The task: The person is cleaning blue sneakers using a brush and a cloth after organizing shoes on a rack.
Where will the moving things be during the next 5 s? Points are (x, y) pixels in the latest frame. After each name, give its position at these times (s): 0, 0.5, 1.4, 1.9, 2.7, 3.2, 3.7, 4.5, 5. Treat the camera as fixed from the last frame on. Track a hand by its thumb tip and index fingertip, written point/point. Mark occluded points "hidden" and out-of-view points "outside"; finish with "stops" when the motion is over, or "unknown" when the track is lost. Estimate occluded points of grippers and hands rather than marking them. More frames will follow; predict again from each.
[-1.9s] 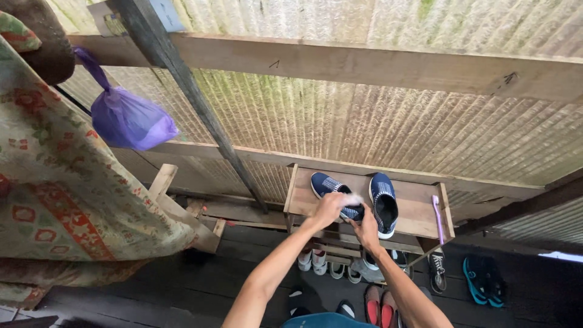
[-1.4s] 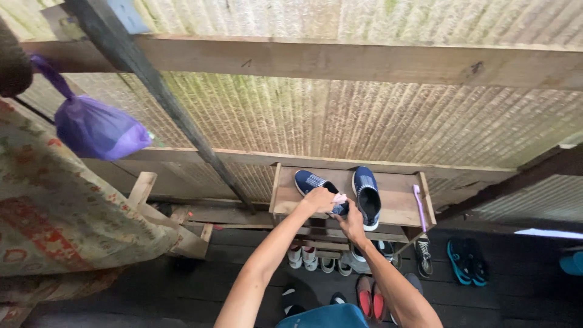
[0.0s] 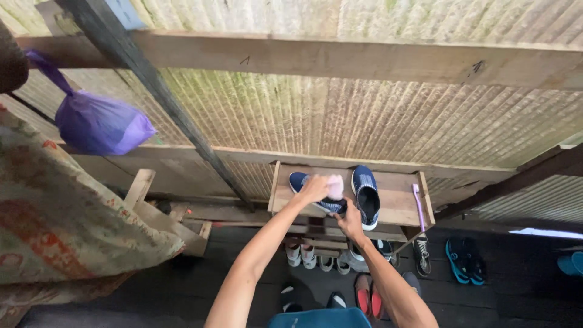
navy blue slip-on sneaker: (318, 194) (314, 193) (315, 193) (306, 191) (311, 190) (308, 188) (306, 187) (315, 181) (318, 182)
pink cloth: (334, 187) (333, 202) (333, 198) (299, 172) (315, 189) (314, 197) (344, 171) (319, 206) (312, 197)
left hand: (329, 189)/(331, 185) (321, 200)/(324, 199) (329, 203)/(330, 199) (295, 173)/(289, 173) (312, 212)/(305, 194) (309, 212)/(302, 195) (322, 217)/(304, 193) (309, 218)/(303, 197) (309, 219)/(303, 202)
right hand: (330, 215)/(342, 197) (327, 217)/(339, 199) (327, 216)/(339, 202) (314, 209)/(325, 199) (329, 196)/(319, 187) (310, 192)/(320, 199) (350, 180)/(347, 172) (322, 218)/(316, 199) (319, 203)/(317, 198)

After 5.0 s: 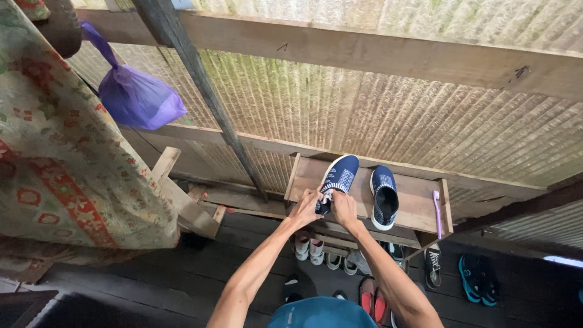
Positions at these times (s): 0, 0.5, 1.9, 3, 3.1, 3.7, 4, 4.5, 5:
navy blue slip-on sneaker: (338, 181) (341, 173) (336, 174) (337, 187) (335, 183) (331, 183) (327, 185) (325, 190) (322, 189)
pink cloth: (328, 196) (329, 194) (348, 195) (347, 206) (345, 208) (339, 206) (348, 197) (346, 202) (352, 169)
left hand: (324, 217)/(320, 199) (322, 209)/(321, 190) (336, 208)/(323, 189) (342, 189)/(338, 193) (335, 188)/(332, 192) (329, 192)/(324, 198) (326, 196)/(321, 200) (323, 208)/(317, 207) (327, 215)/(316, 206)
right hand: (335, 203)/(334, 198) (338, 203)/(329, 184) (349, 206)/(346, 195) (350, 220)/(340, 200) (350, 217)/(339, 203) (347, 220)/(332, 207) (359, 212)/(350, 193) (356, 216)/(350, 195) (357, 180)/(357, 169)

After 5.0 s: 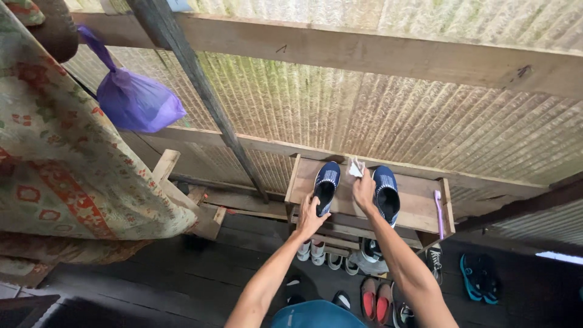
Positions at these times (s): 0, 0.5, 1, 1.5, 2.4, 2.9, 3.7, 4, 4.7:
navy blue slip-on sneaker: (325, 188) (330, 185) (333, 185) (330, 185) (312, 187) (306, 186) (316, 180) (311, 184) (311, 184)
navy blue slip-on sneaker: (386, 195) (386, 195) (386, 195) (386, 195) (386, 195) (386, 195) (386, 195) (386, 195) (372, 188)
pink cloth: (355, 168) (339, 169) (369, 157) (338, 175) (368, 180) (385, 178) (426, 193) (420, 202) (395, 202)
left hand: (330, 214)/(319, 205) (329, 213)/(326, 208) (328, 215)/(322, 211) (328, 214)/(321, 211) (320, 205)/(310, 200) (313, 200)/(302, 195) (330, 197)/(319, 191) (338, 200)/(334, 195) (359, 214)/(363, 205)
right hand: (360, 179)/(361, 168) (349, 181)/(341, 167) (374, 157)/(369, 159) (346, 183)/(338, 176) (375, 178)/(375, 176) (393, 175)/(394, 174) (430, 193)/(436, 193) (420, 201)/(427, 205) (393, 197)/(396, 200)

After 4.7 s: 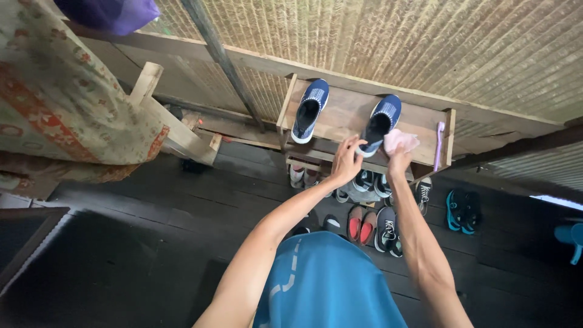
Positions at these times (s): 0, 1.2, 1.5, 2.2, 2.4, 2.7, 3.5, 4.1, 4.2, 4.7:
navy blue slip-on sneaker: (380, 124) (381, 124) (380, 132) (373, 133) (372, 127) (382, 137) (380, 137) (372, 134) (371, 130) (367, 124)
pink cloth: (400, 142) (403, 148) (397, 142) (372, 129) (356, 143) (361, 162) (354, 158) (380, 132) (366, 138) (362, 159)
left hand: (361, 153)/(367, 143) (367, 144)/(365, 139) (360, 141)/(356, 137) (346, 142)/(345, 138) (343, 142)/(344, 139) (351, 144)/(351, 139) (345, 142)/(346, 140) (342, 137)/(341, 135) (342, 136)/(341, 134) (339, 127)/(338, 127)
right hand: (399, 136)/(401, 140) (414, 146)/(413, 147) (393, 140)/(401, 143) (380, 148)/(367, 123) (361, 159)/(355, 137) (371, 166)/(361, 152) (366, 170)/(351, 152) (382, 151)/(379, 119) (370, 158)/(365, 130) (362, 157)/(358, 147)

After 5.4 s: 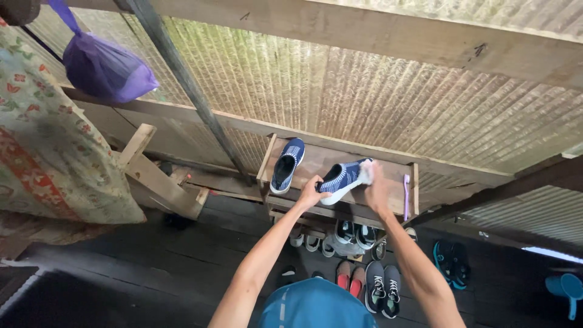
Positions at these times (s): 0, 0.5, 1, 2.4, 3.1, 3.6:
pink cloth: (367, 171) (338, 200) (369, 169) (351, 174) (377, 163) (331, 184)
left hand: (331, 195)/(323, 183) (329, 195)/(322, 182) (333, 204)/(324, 187) (331, 201)/(323, 183) (333, 199)/(320, 177) (327, 198)/(315, 173)
right hand: (369, 184)/(373, 161) (347, 210)/(335, 194) (375, 175)/(370, 161) (354, 192)/(347, 168) (376, 177)/(381, 157) (339, 196)/(331, 179)

